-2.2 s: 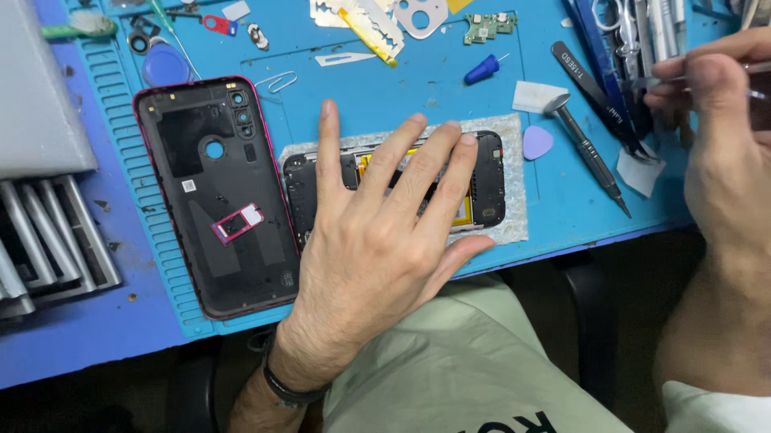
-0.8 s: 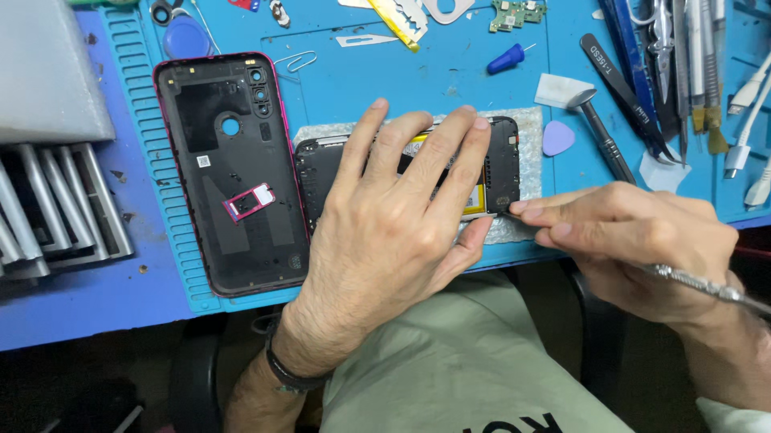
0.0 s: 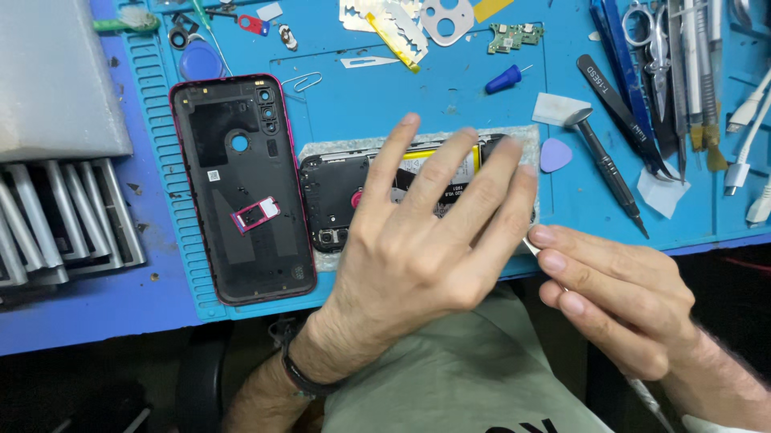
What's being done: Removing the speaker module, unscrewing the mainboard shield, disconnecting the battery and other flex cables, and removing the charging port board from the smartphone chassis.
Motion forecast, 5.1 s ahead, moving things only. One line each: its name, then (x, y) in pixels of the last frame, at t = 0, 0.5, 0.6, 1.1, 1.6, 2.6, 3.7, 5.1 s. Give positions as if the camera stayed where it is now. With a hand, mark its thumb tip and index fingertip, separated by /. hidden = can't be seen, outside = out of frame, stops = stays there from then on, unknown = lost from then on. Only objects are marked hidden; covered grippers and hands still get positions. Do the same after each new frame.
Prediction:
black speaker module: (496, 150) (489, 162) (497, 167) (520, 169) (464, 184) (477, 191) (487, 197) (464, 183)
silver metal pry tool: (590, 325) (680, 95) (654, 98) (726, 96) hidden hidden hidden hidden
left hand: (525, 188)/(521, 177) (461, 162)/(478, 154) (477, 179)/(483, 163) (559, 227)/(534, 180) (485, 182)/(474, 174) (505, 186)/(510, 171) (512, 203)/(515, 178) (478, 185)/(494, 159)
right hand: (549, 287)/(567, 295) (688, 147)/(703, 103) (672, 151)/(698, 113) (539, 178)/(536, 183) (630, 111)/(608, 103) (686, 92)/(723, 46) (640, 108)/(658, 72) outside

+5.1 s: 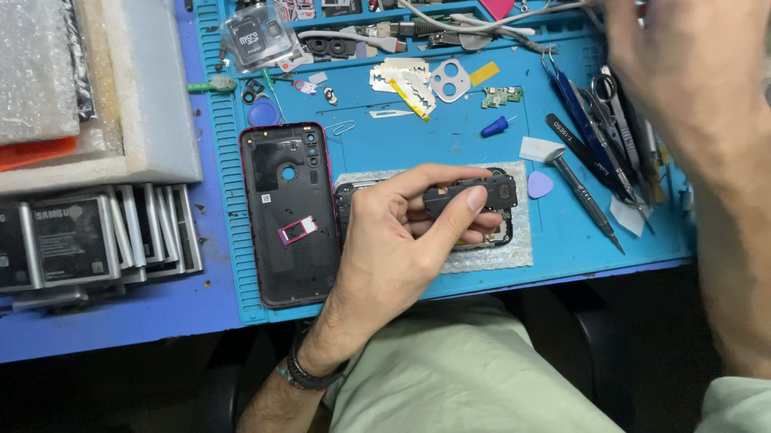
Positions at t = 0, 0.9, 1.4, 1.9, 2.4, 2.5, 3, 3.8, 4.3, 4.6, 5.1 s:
black speaker module: (470, 196) (563, 213) (541, 195) (531, 198) (518, 201) (517, 205) (515, 201) (527, 214) (523, 211) (523, 215) (520, 220)
white cleaning brush: hidden (651, 142) (639, 157) (591, 166) (572, 183) (565, 193) (568, 181) (626, 155) (563, 242) (567, 231) (563, 233)
left hand: (480, 195)/(491, 179) (582, 213)/(584, 206) (555, 192)/(560, 186) (549, 201)/(556, 191) (537, 202)/(541, 199) (535, 201)/(540, 197) (537, 202)/(540, 195) (546, 206)/(549, 205) (548, 202)/(550, 202) (554, 211)/(560, 210) (553, 210)/(555, 210)
right hand: outside (664, 95)/(662, 113) (657, 106)/(650, 127) (578, 159)/(570, 169) (563, 167)/(554, 178) (570, 144)/(565, 163) (573, 135)/(569, 159) (649, 96)/(636, 125) (587, 163)/(576, 177) (575, 180)/(570, 198) (565, 182)/(562, 199)

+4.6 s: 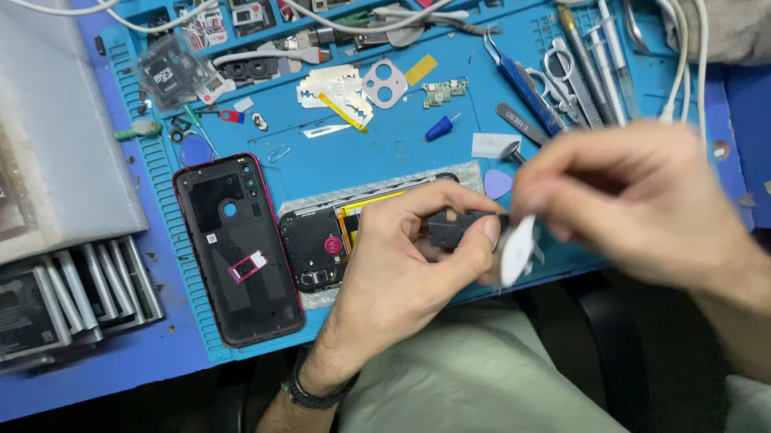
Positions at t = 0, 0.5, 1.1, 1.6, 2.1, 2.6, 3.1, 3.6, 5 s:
opened smartphone chassis with yellow-edged battery: (373, 232) (373, 232) (373, 232) (373, 232) (373, 232) (373, 232) (373, 232) (373, 232) (385, 206)
black speaker module: (464, 227) (461, 234) (444, 219) (442, 231) (392, 239) (201, 203) (189, 203) stops
white cleaning brush: (522, 235) (519, 237) (562, 65) (549, 92) stops
left hand: (496, 220)/(504, 217) (495, 220)/(499, 218) (390, 244)/(417, 238) (387, 253)/(407, 259) (361, 260)/(356, 253) (161, 204)/(176, 191) (187, 199)/(148, 177) (391, 275)/(345, 214) (424, 226)/(370, 201)
right hand: (521, 180)/(521, 198) (513, 182)/(513, 200) (586, 71)/(592, 56) (454, 253)/(457, 191) (475, 203)/(473, 197) (508, 172)/(507, 169) (526, 161)/(524, 161) (538, 151)/(547, 145) (489, 183)/(485, 173)

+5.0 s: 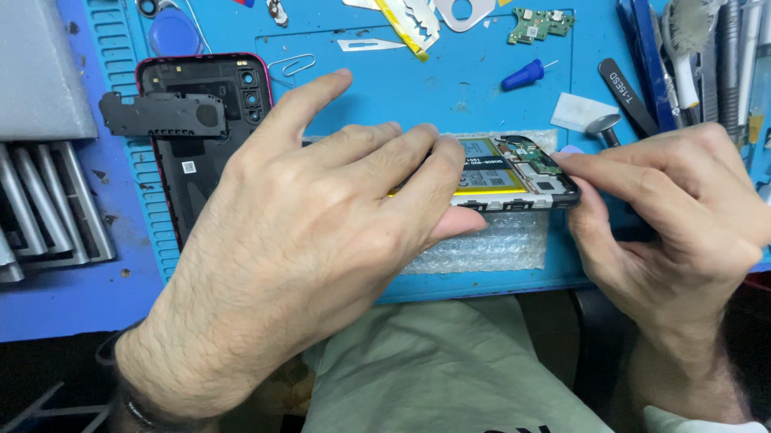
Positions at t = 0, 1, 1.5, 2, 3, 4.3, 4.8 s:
opened smartphone chassis with yellow-edged battery: (436, 174) (426, 193) (408, 194) (412, 195) (400, 212) (419, 211) (394, 221)
black precision screwdriver: (612, 138) (612, 138) (612, 138) (612, 138) (639, 177) hidden (657, 208)
left hand: (495, 216)/(429, 167) (478, 249)/(437, 168) (421, 212)/(441, 180) (443, 229)/(438, 177) (364, 270)/(317, 149) (370, 273)/(336, 170) (358, 282)/(303, 173)
right hand: (573, 171)/(566, 155) (556, 165)/(519, 157) (623, 161)/(611, 170) (602, 158)/(594, 170) (622, 160)/(641, 142) unknown

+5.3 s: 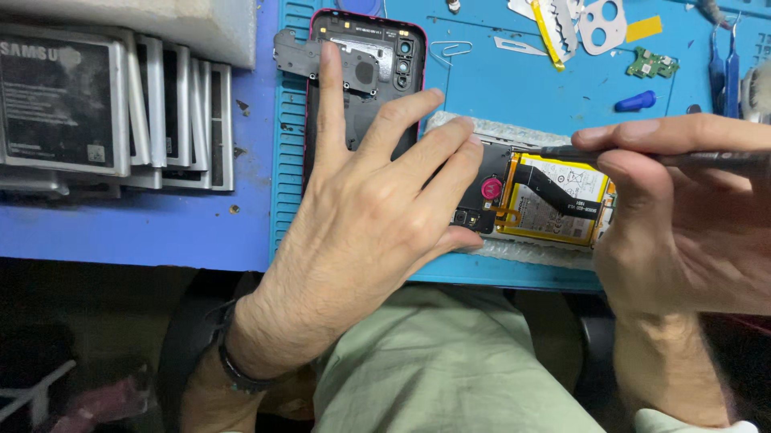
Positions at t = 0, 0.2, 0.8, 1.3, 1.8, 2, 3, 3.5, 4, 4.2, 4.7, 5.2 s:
opened smartphone chassis with yellow-edged battery: (532, 195) (531, 195) (558, 200) (558, 200) (558, 200) (558, 200) (534, 195) stops
black precision screwdriver: (663, 158) (654, 152) (608, 153) (631, 140) (614, 157) (632, 129) (636, 134) (710, 187) (749, 214) (730, 224) (717, 201) (687, 247)
left hand: (473, 250)/(463, 138) (472, 248)/(459, 140) (597, 155)/(605, 137) (579, 158)/(596, 138) (655, 174)/(566, 145) (493, 128)/(529, 102) (500, 128)/(493, 165) (533, 138)/(523, 187) (528, 122)/(521, 165) (542, 120)/(518, 164) (338, 123)/(353, 145) (348, 134)/(352, 121)
right hand: (632, 126)/(637, 149) (620, 130)/(668, 135) (632, 120)/(679, 114) (669, 117)/(679, 80) (613, 144)/(674, 101) (687, 127)/(725, 47) (639, 147)/(728, 58) unknown

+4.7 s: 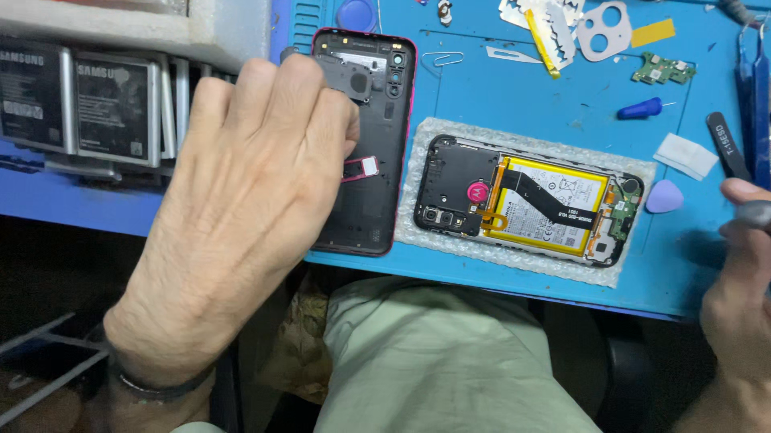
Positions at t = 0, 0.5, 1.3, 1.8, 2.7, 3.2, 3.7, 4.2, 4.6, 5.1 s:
opened smartphone chassis with yellow-edged battery: (529, 201) (529, 201) (526, 198) (519, 194) (501, 198) (501, 198) (517, 197) (514, 195) (509, 200) (517, 199)
black precision screwdriver: (753, 215) (700, 262) (616, 214) (584, 218) (522, 211) (530, 211) (544, 201) (549, 209) (544, 194) (637, 189)
left hand: (314, 121)/(328, 140) (330, 131)/(329, 120) (464, 232)/(448, 186) (454, 187)/(439, 198) (532, 242)/(536, 153) (517, 238)/(529, 174) (481, 230)/(471, 166) (512, 253)/(440, 197) (446, 160)/(447, 188) (472, 170)/(472, 206)
right hand: (750, 224)/(725, 230) (747, 269)/(746, 263) (720, 238)/(684, 251) (651, 215)/(704, 235) (521, 250)/(592, 224) (566, 192)/(585, 199) (619, 215)/(612, 170) (576, 208)/(618, 202) (599, 199)/(616, 155) (652, 189)/(703, 172)

